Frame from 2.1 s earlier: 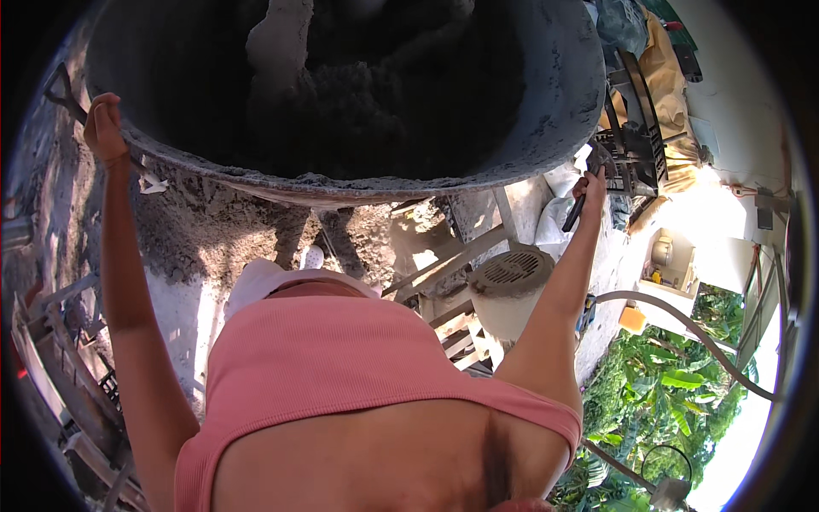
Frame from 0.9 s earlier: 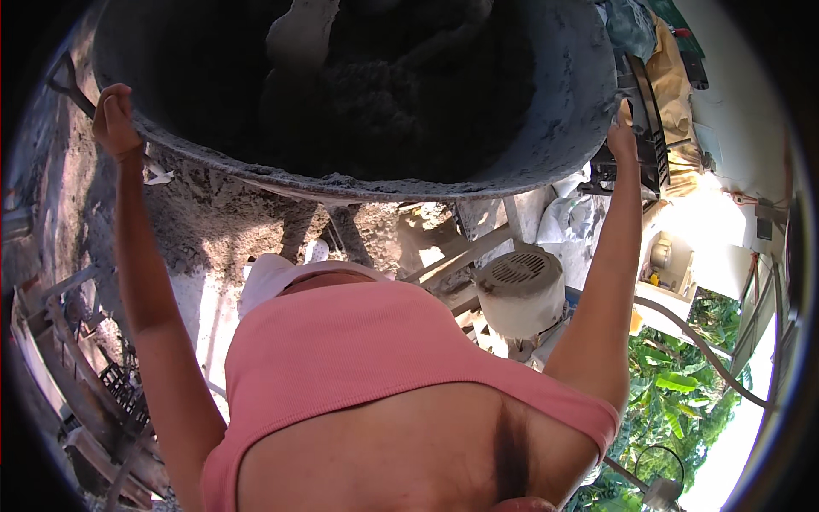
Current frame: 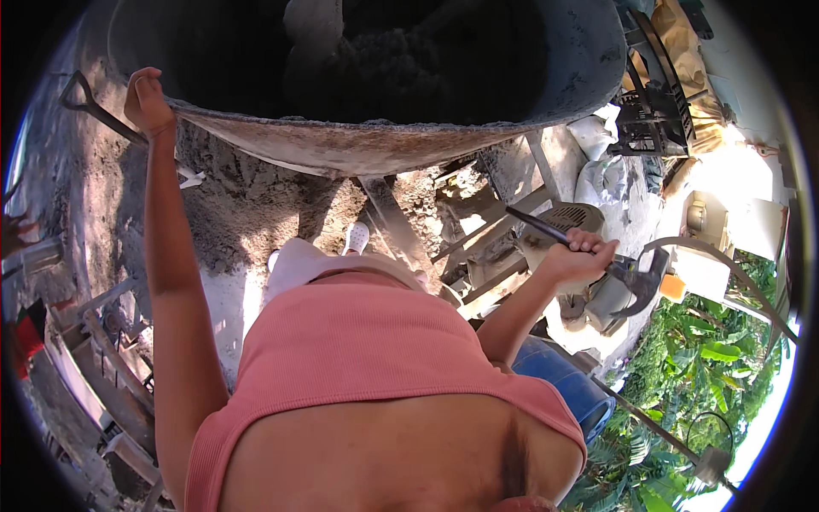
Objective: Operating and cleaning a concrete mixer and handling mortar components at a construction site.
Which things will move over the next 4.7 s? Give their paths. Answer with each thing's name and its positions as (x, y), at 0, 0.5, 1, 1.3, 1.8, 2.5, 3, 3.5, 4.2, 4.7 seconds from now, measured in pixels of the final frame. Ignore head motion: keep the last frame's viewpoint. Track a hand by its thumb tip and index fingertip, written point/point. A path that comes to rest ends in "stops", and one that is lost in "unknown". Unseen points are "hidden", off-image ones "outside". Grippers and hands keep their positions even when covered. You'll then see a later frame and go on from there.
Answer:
claw hammer: (591, 252) (447, 249) (526, 323) (280, 214) (153, 247) (133, 281) (210, 182) (203, 148) (186, 208) (245, 216)
left hand: (143, 80)/(157, 70) (146, 87)/(161, 83) (113, 267)/(119, 258) (104, 270)/(110, 261) (140, 260)/(159, 244) (89, 275)/(92, 273) (44, 270)/(50, 246) (290, 88)/(291, 101) (309, 87)/(298, 97) (311, 92)/(306, 94)
right hand: (612, 235)/(593, 249) (465, 214)/(465, 235) (551, 338)/(528, 343) (282, 180)/(283, 201) (153, 260)/(158, 244) (188, 291)/(204, 284) (243, 204)/(272, 193) (241, 200)/(249, 171) (232, 217)/(234, 193) (282, 242)/(312, 238)

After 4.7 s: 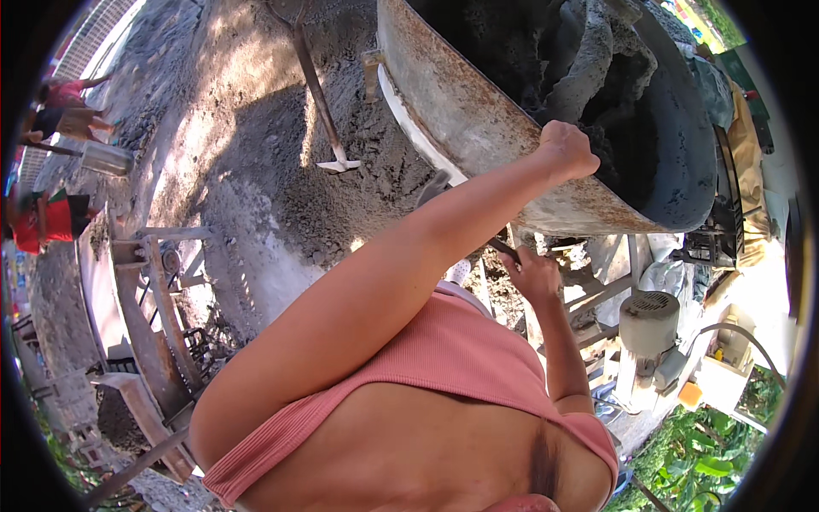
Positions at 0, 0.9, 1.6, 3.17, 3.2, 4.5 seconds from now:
claw hammer: (467, 220) (571, 315) (606, 259) hidden hidden (647, 299)
left hand: (591, 160)/(572, 155) (570, 144)/(560, 138) (566, 136)/(553, 139) (577, 150)/(571, 148) (573, 150)/(568, 147) (575, 140)/(559, 143)
right hand: (503, 255)/(523, 260) (556, 342)/(539, 356) (588, 237)/(579, 254) (617, 259)/(612, 275) (618, 258)/(613, 274) (670, 363)/(657, 365)

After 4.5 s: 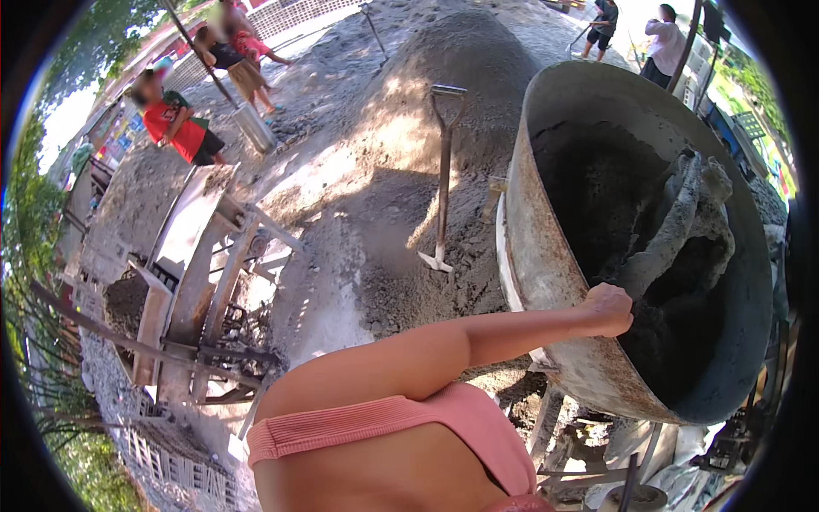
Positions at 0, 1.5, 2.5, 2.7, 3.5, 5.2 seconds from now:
claw hammer: (630, 484) (555, 410) (620, 474) (620, 450) (615, 428) hidden
right hand: outside (598, 394)/(590, 409) (649, 504)/(636, 499) (639, 447)/(625, 454) (636, 434)/(626, 442) (649, 508)/(625, 505)

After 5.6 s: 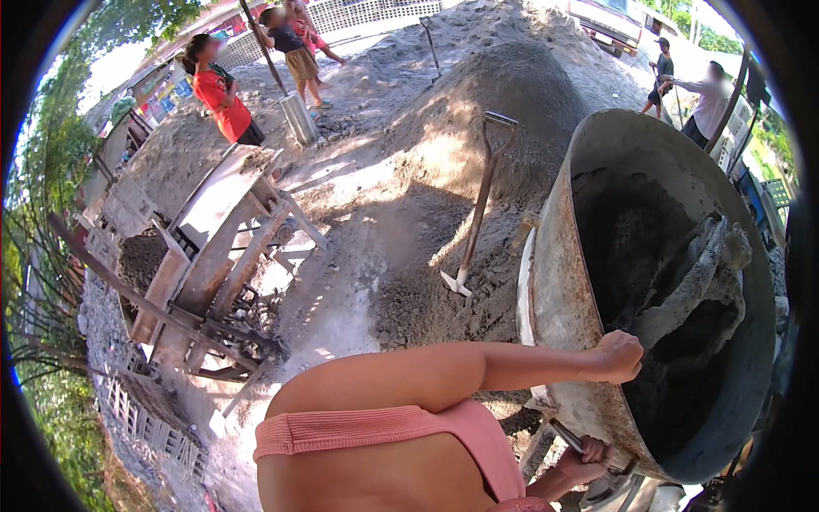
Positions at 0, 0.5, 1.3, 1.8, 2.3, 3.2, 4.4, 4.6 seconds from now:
claw hammer: (586, 451) (596, 500) (583, 489) outside (574, 491) (572, 493) outside outside
left hand: (635, 364)/(623, 362) (634, 365)/(622, 363) (629, 364)/(619, 362) (629, 349)/(621, 342) (646, 378)/(647, 382) unknown
right hand: (613, 446)/(599, 462) (624, 492)/(608, 495) (611, 487)/(592, 495) outside (586, 477)/(574, 489) (555, 479)/(549, 493) outside outside

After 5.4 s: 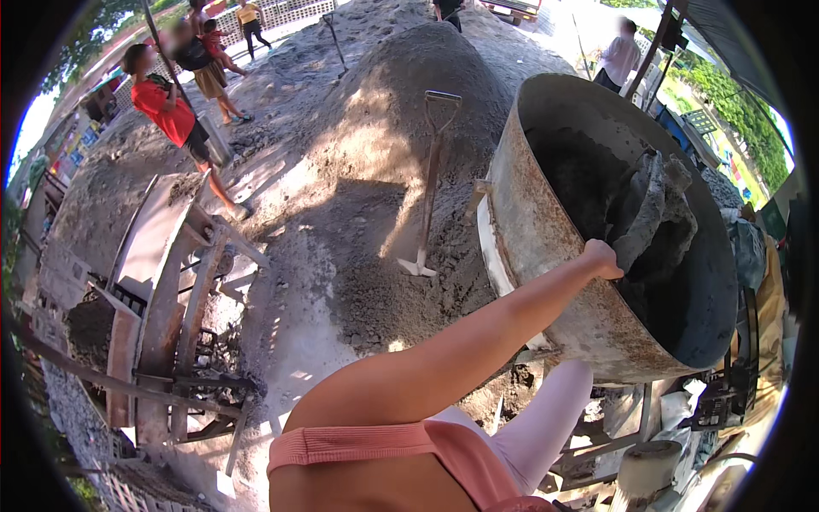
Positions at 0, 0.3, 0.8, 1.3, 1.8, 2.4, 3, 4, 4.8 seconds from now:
claw hammer: hidden hidden hidden hidden (649, 422) (636, 416) (669, 417) (604, 369) (583, 353)
left hand: (622, 274)/(603, 265) (619, 273)/(600, 263) (621, 279)/(601, 273) (605, 274)/(589, 271) (604, 268)/(593, 269) (601, 266)/(588, 270) (603, 270)/(591, 275) (546, 182)/(546, 189) (550, 181)/(548, 186)
right hand: outside outside (674, 503)/(669, 502) (690, 459)/(684, 459) (689, 427)/(682, 429) (658, 408)/(648, 413) (672, 416)/(659, 421) (610, 372)/(622, 359) (582, 362)/(590, 370)

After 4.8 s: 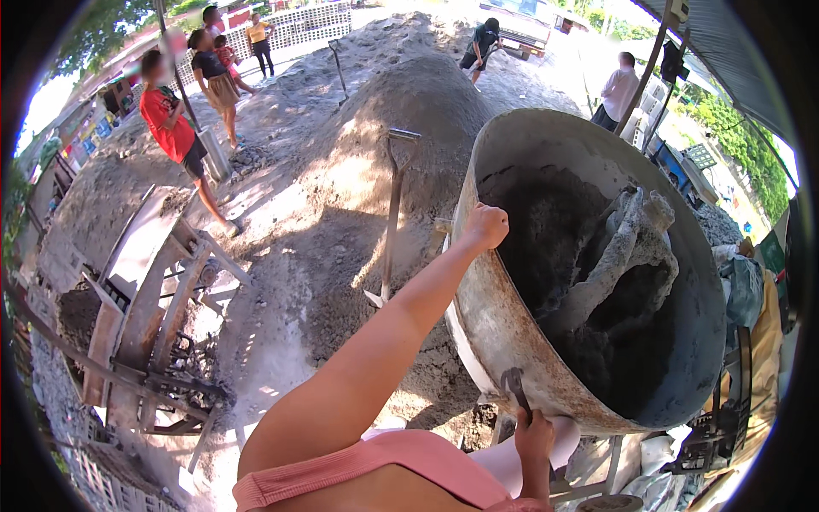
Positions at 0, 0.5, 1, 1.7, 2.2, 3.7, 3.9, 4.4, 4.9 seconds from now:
claw hammer: (522, 404) (519, 440) (556, 431) (532, 420) (522, 426) (472, 413) (464, 422) (466, 418) (504, 416)
right hand: (519, 414)/(529, 423) (518, 451)/(525, 458) (554, 440)/(552, 444) (533, 431)/(529, 445) (519, 430)/(527, 430) (470, 419)/(481, 418) (466, 426)/(478, 418) (466, 422)/(478, 420) (501, 421)/(512, 424)

